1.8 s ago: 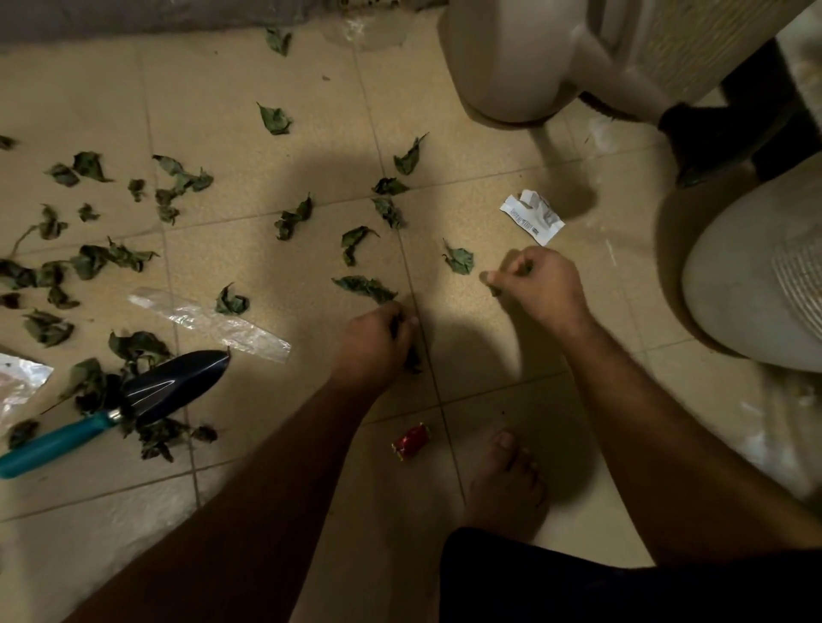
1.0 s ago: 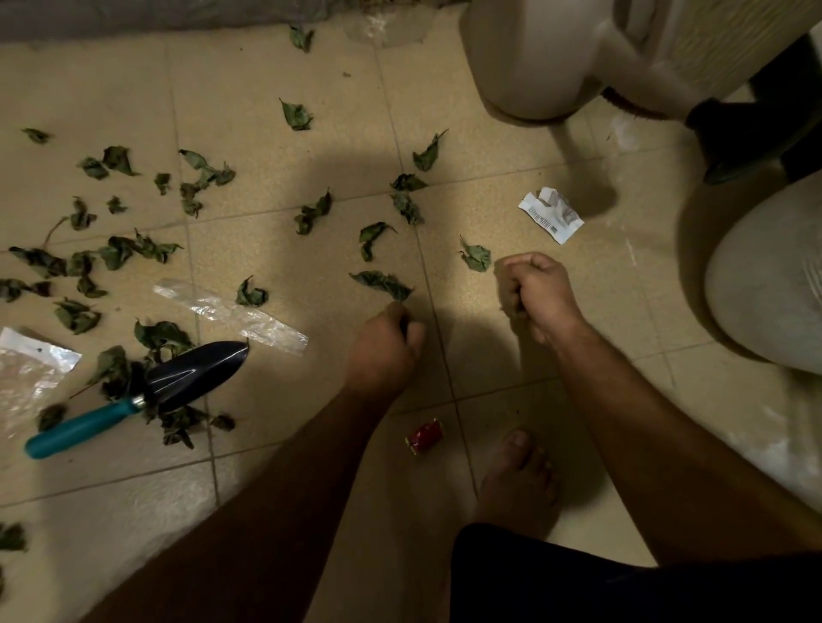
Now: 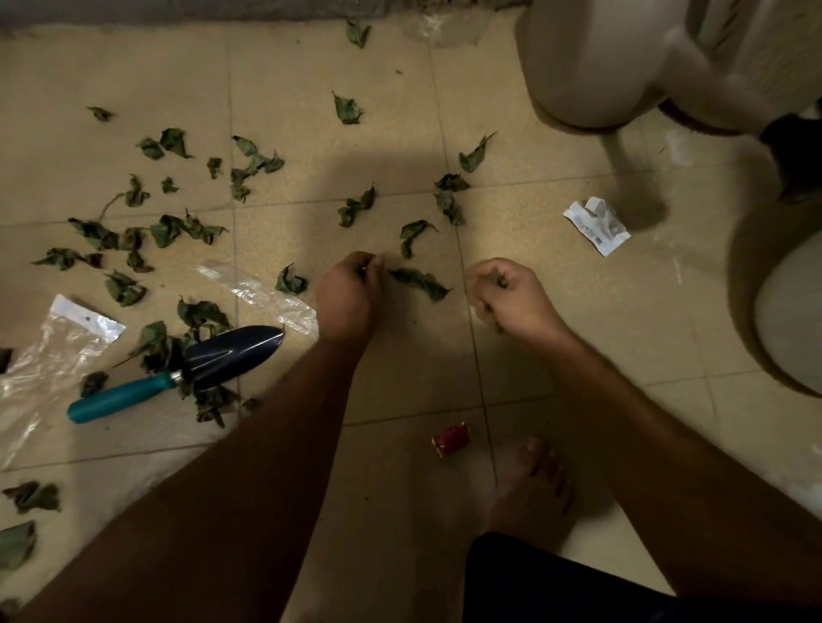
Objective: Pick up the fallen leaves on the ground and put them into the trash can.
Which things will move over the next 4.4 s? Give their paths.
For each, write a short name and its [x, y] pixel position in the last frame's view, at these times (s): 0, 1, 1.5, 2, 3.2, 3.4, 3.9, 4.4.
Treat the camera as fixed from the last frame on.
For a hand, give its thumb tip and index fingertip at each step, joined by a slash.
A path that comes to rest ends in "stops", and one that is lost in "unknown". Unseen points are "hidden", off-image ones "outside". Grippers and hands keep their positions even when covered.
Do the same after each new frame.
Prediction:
bunch of wilted green leaves: [363, 271] [409, 231] [377, 236] [386, 265] [413, 273] [395, 279] [279, 257] [282, 277]
bunch of wilted green leaves: [492, 289] [508, 279] [503, 238] [459, 205] [474, 162] [451, 182] [406, 203] [368, 214]
left hand: [376, 252]/[377, 257] [439, 236]/[399, 199] [390, 227]/[386, 235] [393, 204]/[400, 225] [400, 218]/[413, 255] [378, 220]/[393, 262] [299, 235]/[284, 233] [293, 271]/[279, 276]
right hand: [474, 285]/[467, 279] [509, 287]/[489, 270] [475, 219]/[489, 257] [441, 209]/[454, 208] [464, 169]/[463, 163] [428, 186]/[442, 199] [390, 219]/[393, 207] [361, 220]/[371, 223]

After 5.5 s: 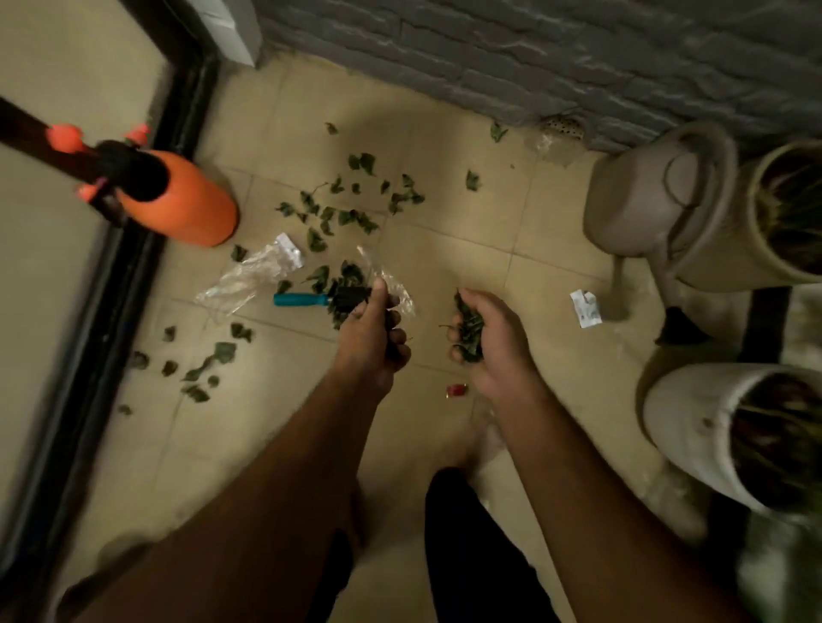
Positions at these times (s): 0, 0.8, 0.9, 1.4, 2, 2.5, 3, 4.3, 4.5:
bunch of wilted green leaves: [390, 334] hidden hidden hidden hidden hidden hidden outside outside
bunch of wilted green leaves: [470, 330] hidden hidden hidden hidden hidden hidden outside outside

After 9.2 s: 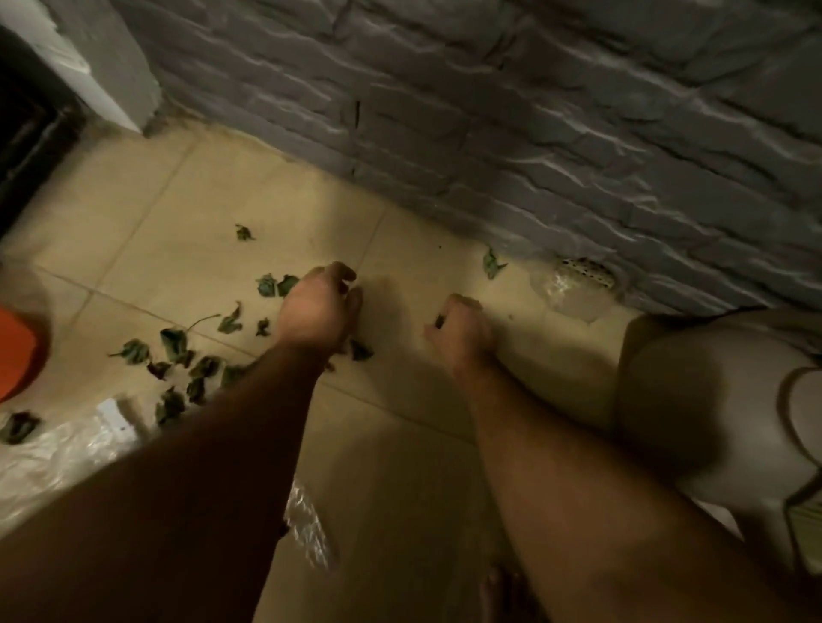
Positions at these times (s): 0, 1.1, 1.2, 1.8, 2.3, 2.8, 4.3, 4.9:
bunch of wilted green leaves: [344, 286] [319, 325] [311, 321] [321, 348] [274, 325] [312, 349] [281, 297] [260, 289]
bunch of wilted green leaves: [441, 321] [412, 315] [391, 323] [391, 335] [369, 337] [403, 336] [365, 300] [304, 273]
left hand: [361, 284]/[352, 272] [320, 323]/[319, 309] [314, 318]/[312, 307] [330, 345]/[314, 333] [285, 318]/[282, 318] [313, 355]/[310, 348] [281, 275]/[304, 290] [258, 277]/[238, 261]
right hand: [427, 324]/[443, 316] [393, 312]/[396, 314] [365, 325]/[375, 327] [383, 314]/[385, 316] [353, 345]/[356, 345] [395, 321]/[395, 311] [350, 284]/[346, 277] [295, 277]/[300, 286]

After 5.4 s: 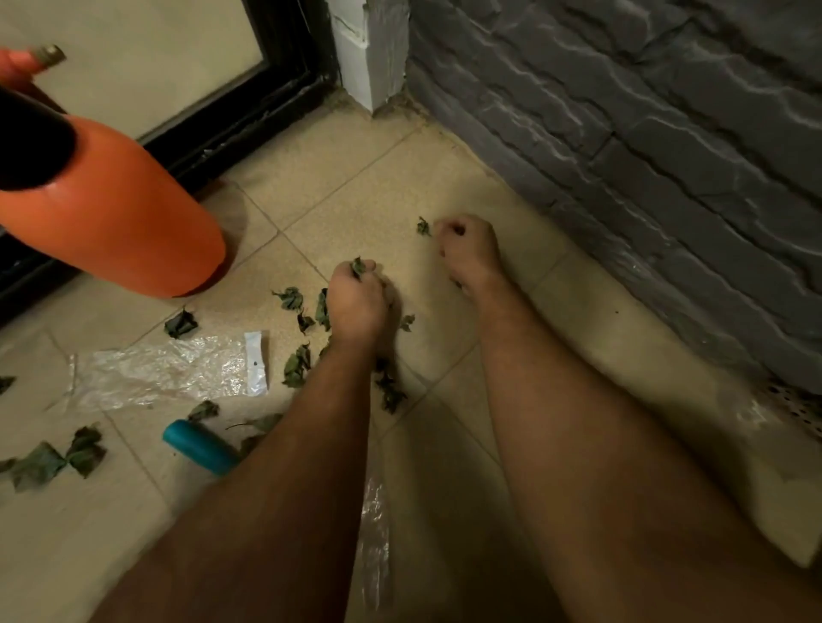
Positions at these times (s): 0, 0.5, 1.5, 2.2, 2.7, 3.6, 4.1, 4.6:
bunch of wilted green leaves: [360, 270] [344, 299] [226, 306] [268, 290] [247, 288] [292, 314] [236, 300] [319, 365]
bunch of wilted green leaves: [457, 231] [423, 266] [379, 280] [389, 274] [363, 284] [385, 315] [360, 317] [409, 323]
left hand: [362, 267]/[370, 260] [354, 281]/[356, 299] [238, 297]/[248, 288] [288, 290]/[272, 284] [246, 276]/[255, 285] [310, 316]/[290, 311] [249, 296]/[265, 292] [345, 366]/[327, 350]
right hand: [440, 227]/[433, 234] [416, 240]/[414, 248] [355, 284]/[352, 289] [385, 260]/[384, 252] [360, 292]/[347, 273] [355, 284]/[363, 298] [336, 343]/[345, 324] [395, 299]/[392, 310]

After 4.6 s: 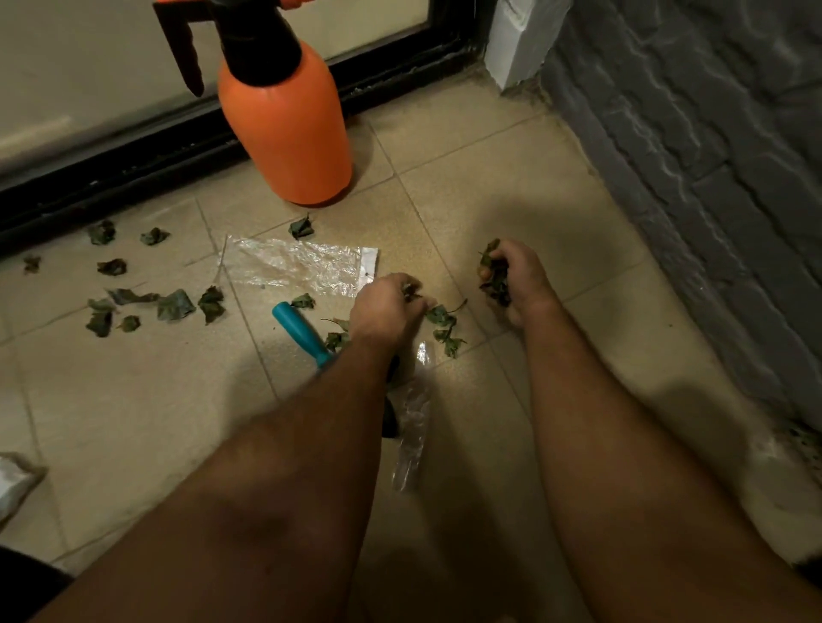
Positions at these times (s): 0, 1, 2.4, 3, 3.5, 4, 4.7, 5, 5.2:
bunch of wilted green leaves: [408, 292] [366, 297] [465, 351] [399, 303] [349, 280] [393, 296] [293, 300] [294, 320] [295, 312]
bunch of wilted green leaves: [496, 276] [454, 305] [536, 337] [504, 319] [410, 284] [469, 299] [415, 297] [398, 294] [403, 295]
left hand: [430, 297]/[416, 282] [362, 284]/[372, 273] [478, 367]/[461, 336] [405, 285]/[414, 294] [370, 279]/[365, 276] [400, 294]/[388, 283] [286, 285]/[292, 290] stops
right hand: [490, 253]/[486, 261] [429, 316]/[442, 305] [534, 314]/[534, 320] [486, 295]/[498, 295] [400, 290]/[407, 282] [460, 278]/[458, 283] [398, 280]/[404, 285] [377, 285]/[383, 283] [378, 282]/[381, 284]

